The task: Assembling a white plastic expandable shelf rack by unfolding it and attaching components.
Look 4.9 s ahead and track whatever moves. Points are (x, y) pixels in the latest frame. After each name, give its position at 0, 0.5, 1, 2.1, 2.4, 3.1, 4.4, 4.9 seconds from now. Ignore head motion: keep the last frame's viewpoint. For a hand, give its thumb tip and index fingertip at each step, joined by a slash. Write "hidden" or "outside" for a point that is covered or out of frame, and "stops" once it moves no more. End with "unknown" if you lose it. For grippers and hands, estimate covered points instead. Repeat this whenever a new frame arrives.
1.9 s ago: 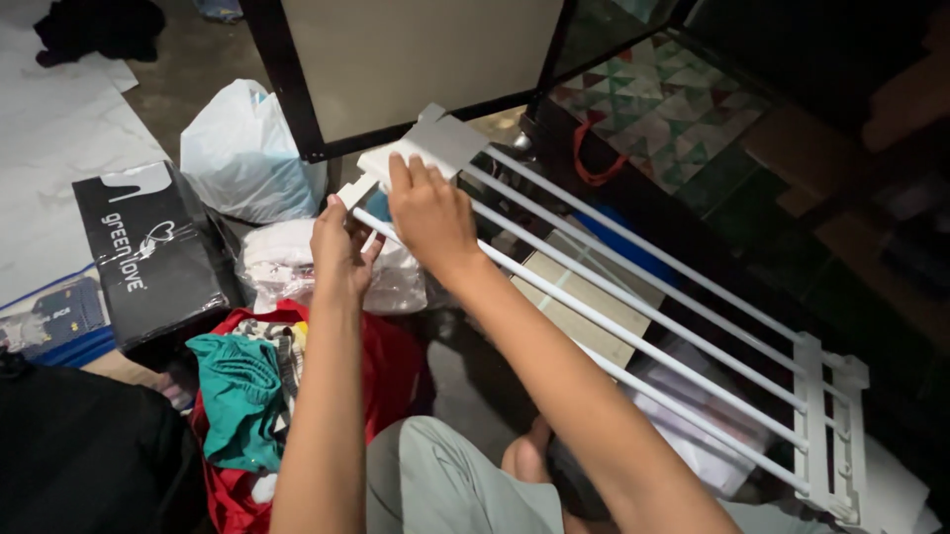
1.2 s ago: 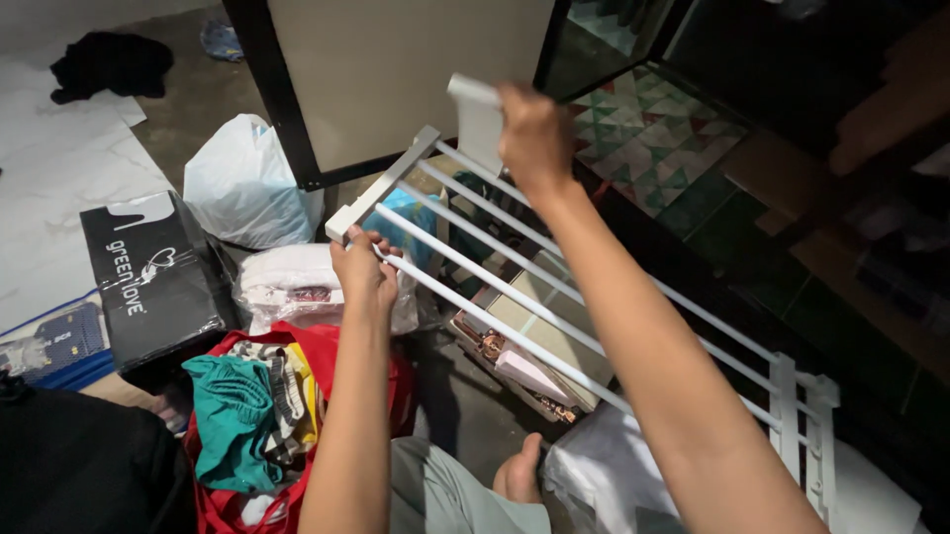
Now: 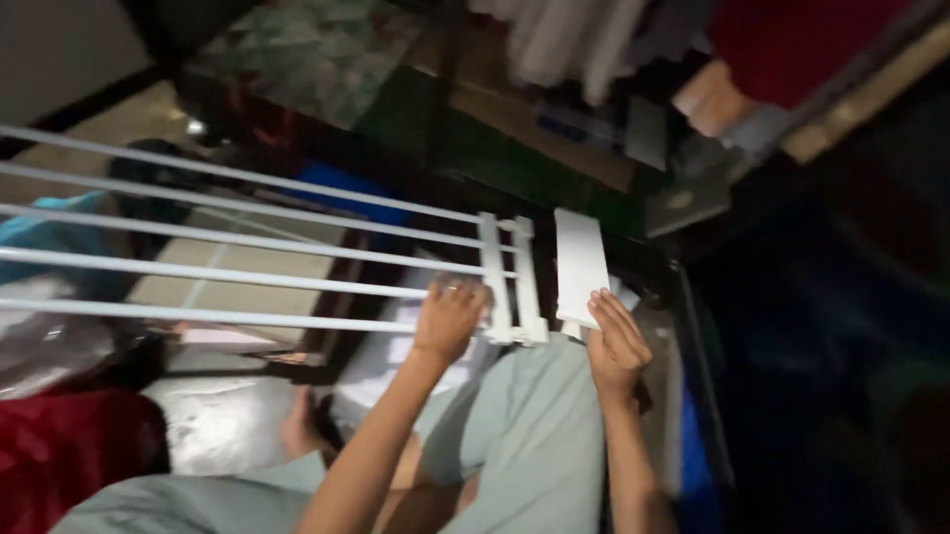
white expandable shelf rack: (223, 240) (254, 241) (89, 241) outside outside outside outside outside
white cardboard sleeve: (582, 267) (591, 311) (428, 411) stops
left hand: (468, 327)/(484, 292) (463, 303)/(463, 285) (388, 254)/(386, 236) outside outside outside outside outside
right hand: (602, 315)/(591, 302) (617, 383)/(592, 337) (472, 213)/(459, 197) outside outside outside (128, 498)/(94, 485) outside

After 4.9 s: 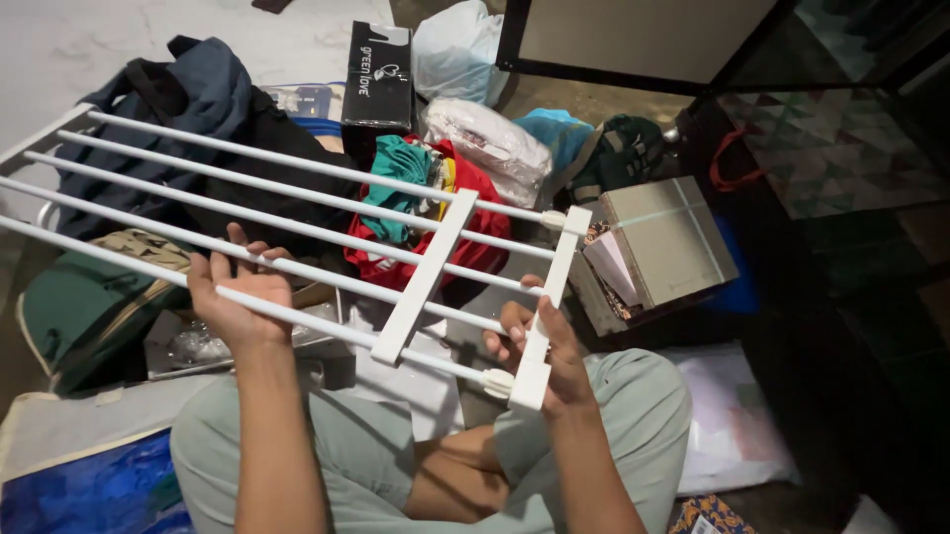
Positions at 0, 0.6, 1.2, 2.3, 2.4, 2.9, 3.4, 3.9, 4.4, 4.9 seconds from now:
white expandable shelf rack: (289, 228) (268, 240) (287, 235) (258, 231) (265, 235) (280, 222) (296, 226) (290, 228) (290, 222) (304, 227)
left hand: (195, 253)/(221, 225) (231, 185)/(243, 188) (509, 314)/(520, 275) (461, 250)/(446, 238) (465, 252)/(470, 231) (506, 280)/(523, 246) (456, 332)/(461, 326) (471, 338)/(480, 330) (497, 337)/(488, 298) (379, 260)/(364, 246)
right hand: (548, 299)/(522, 281) (584, 293)/(543, 275) (570, 310)/(551, 301) (497, 350)/(526, 293) (482, 346)/(503, 295) (512, 332)/(508, 319) (526, 325)/(507, 306) (545, 313)/(511, 301) (534, 313)/(516, 302) (562, 312)/(544, 301)

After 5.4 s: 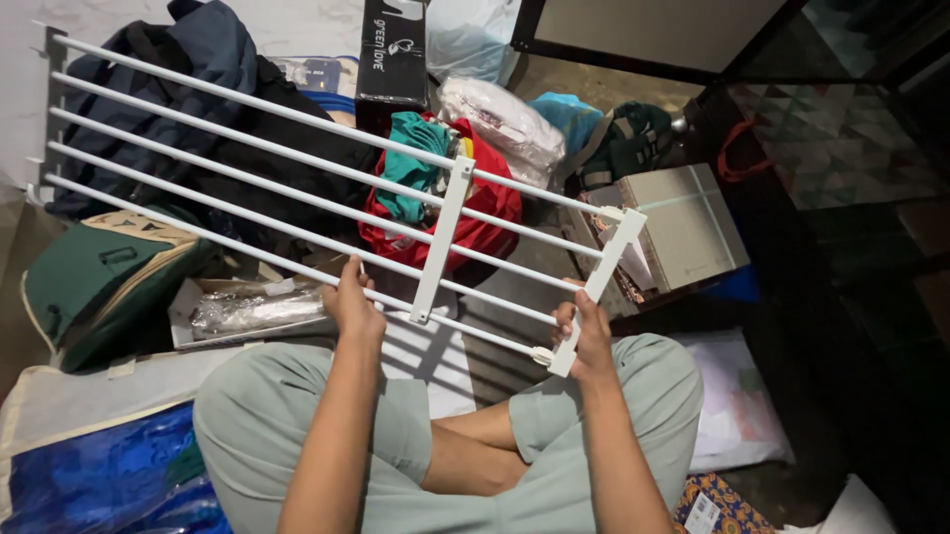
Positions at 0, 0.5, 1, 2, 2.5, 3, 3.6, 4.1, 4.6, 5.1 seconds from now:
white expandable shelf rack: (327, 205) (337, 211) (369, 223) (378, 204) (340, 199) (312, 185) (302, 183) (310, 237) (183, 222) (183, 222)
left hand: (355, 256)/(345, 261) (356, 248)/(342, 267) (361, 246)/(345, 263) (353, 206)/(333, 203) (534, 349)/(555, 259) (500, 272)/(497, 220) (487, 287)/(481, 243) (292, 296)/(249, 250) outside outside
right hand: (584, 290)/(564, 282) (627, 304)/(607, 292) (667, 324)/(649, 310) (656, 315)/(649, 304) (569, 309)/(546, 299) (548, 257)/(549, 249) (536, 245)/(569, 239) (352, 259)/(378, 213) outside outside

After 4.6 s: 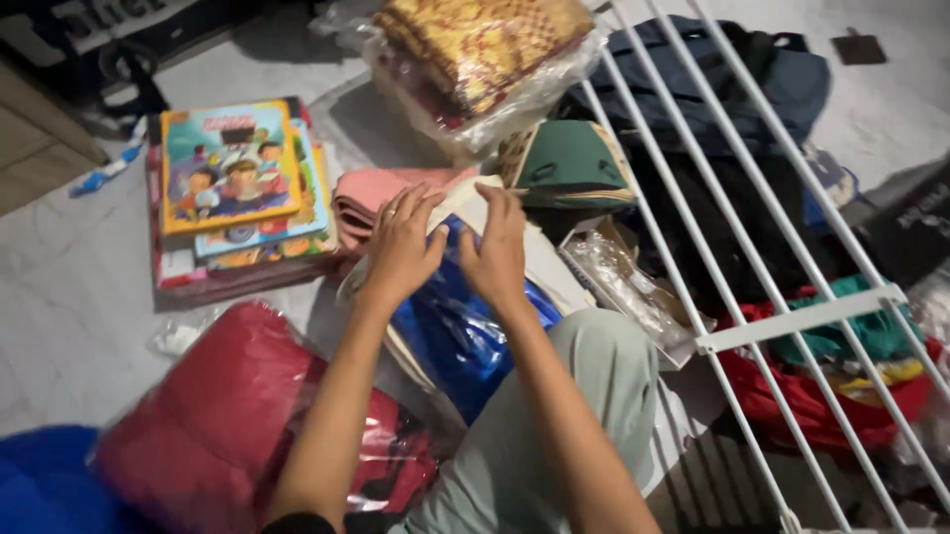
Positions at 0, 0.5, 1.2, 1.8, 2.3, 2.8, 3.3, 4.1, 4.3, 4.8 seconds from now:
small clear bag of white parts: (181, 335) (181, 335) (169, 313) (229, 144) (792, 319) (818, 410) (789, 439) (809, 436) (804, 435) (802, 401)
left hand: (445, 230)/(440, 194) (341, 241)/(333, 221) (234, 291)/(191, 276) (320, 154)/(268, 126) (783, 323)/(804, 246) (766, 387)/(785, 369) (779, 406)/(790, 398) (794, 417)/(834, 398) (790, 415)/(823, 411) (788, 416)/(819, 400)
right hand: (470, 230)/(488, 186) (438, 262)/(436, 229) (259, 287)/(234, 248) (469, 219)/(475, 172) (769, 365)/(786, 338) (790, 447)/(816, 438) (813, 471)/(824, 480) (814, 467)/(825, 480) (809, 469)/(823, 477) (813, 488)/(831, 444)

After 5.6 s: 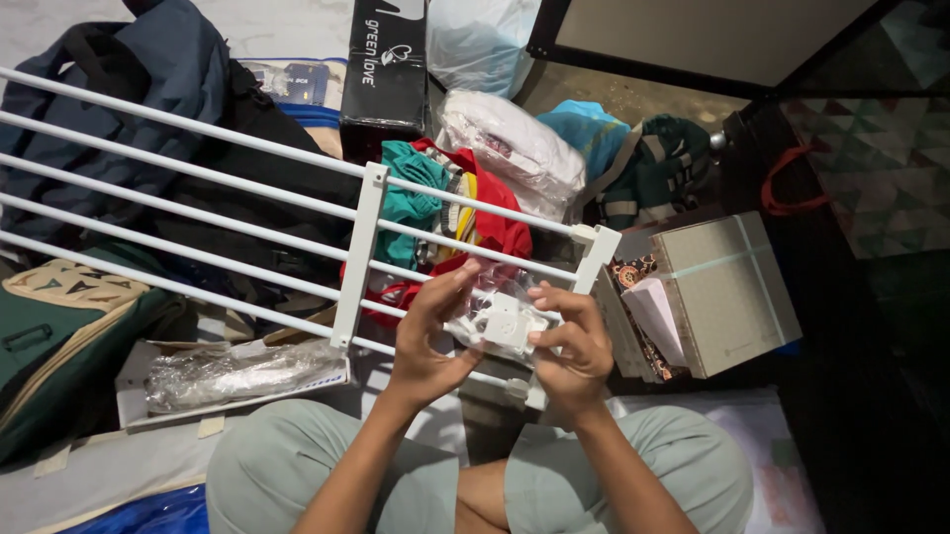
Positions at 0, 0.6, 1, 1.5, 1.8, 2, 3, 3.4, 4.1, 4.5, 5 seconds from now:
small clear bag of white parts: (497, 319) (507, 314) (499, 318) (515, 314) (513, 328) (513, 333) (495, 315) (494, 312) (484, 299) stops
left hand: (490, 340)/(468, 274) (477, 321)/(468, 306) (472, 319)/(469, 318) (483, 334)/(482, 324) (478, 349)/(486, 340) (483, 352)/(491, 345) (488, 337)/(491, 299) (488, 332)/(489, 294) (476, 312)/(477, 284) (482, 314)/(469, 281) (477, 314)/(457, 258)
right hand: (532, 344)/(533, 339) (526, 329)/(540, 308) (529, 317)/(519, 311) (529, 320)/(518, 299) (519, 327)/(520, 301) (515, 331)/(519, 303) (527, 319)/(522, 318) (527, 315)/(516, 310) (516, 324)/(524, 276) (518, 322)/(527, 294) (532, 321)/(522, 290)

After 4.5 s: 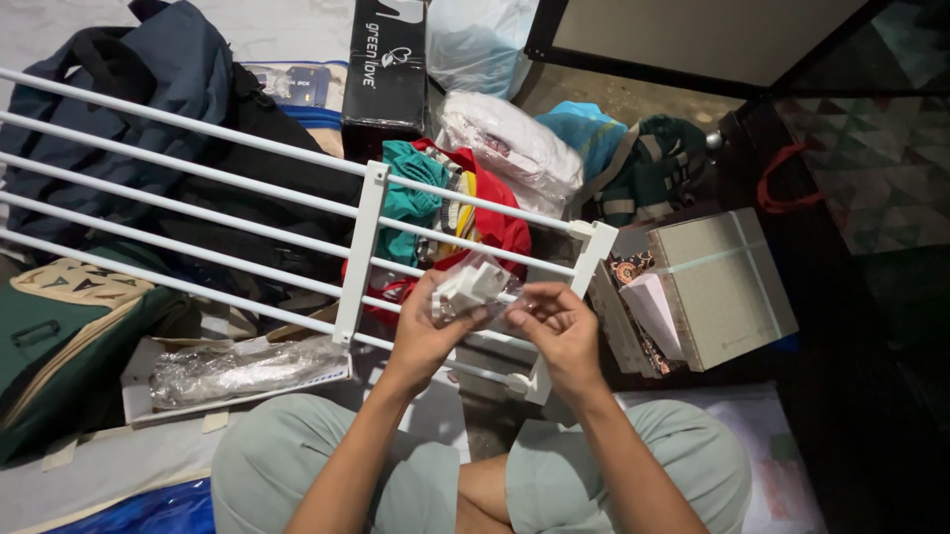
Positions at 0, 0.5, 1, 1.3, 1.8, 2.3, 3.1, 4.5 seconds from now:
small clear bag of white parts: (472, 292) (475, 291) (484, 338) (488, 357) (481, 313) (471, 308) (461, 315) (535, 330)
small white plastic bracket: hidden hidden hidden hidden hidden hidden (486, 307) (630, 253)
left hand: (479, 311)/(465, 279) (473, 311)/(453, 256) (497, 345)/(491, 307) (480, 331)/(483, 323) (449, 282)/(448, 287) (432, 280)/(432, 280) (470, 326)/(478, 285) (544, 332)/(537, 315)
right hand: (514, 319)/(522, 292) (527, 317)/(517, 286) (504, 322)/(504, 313) (503, 330)/(503, 324) (551, 284)/(542, 288) (573, 277)/(565, 275) (504, 337)/(512, 325) (637, 263)/(639, 262)

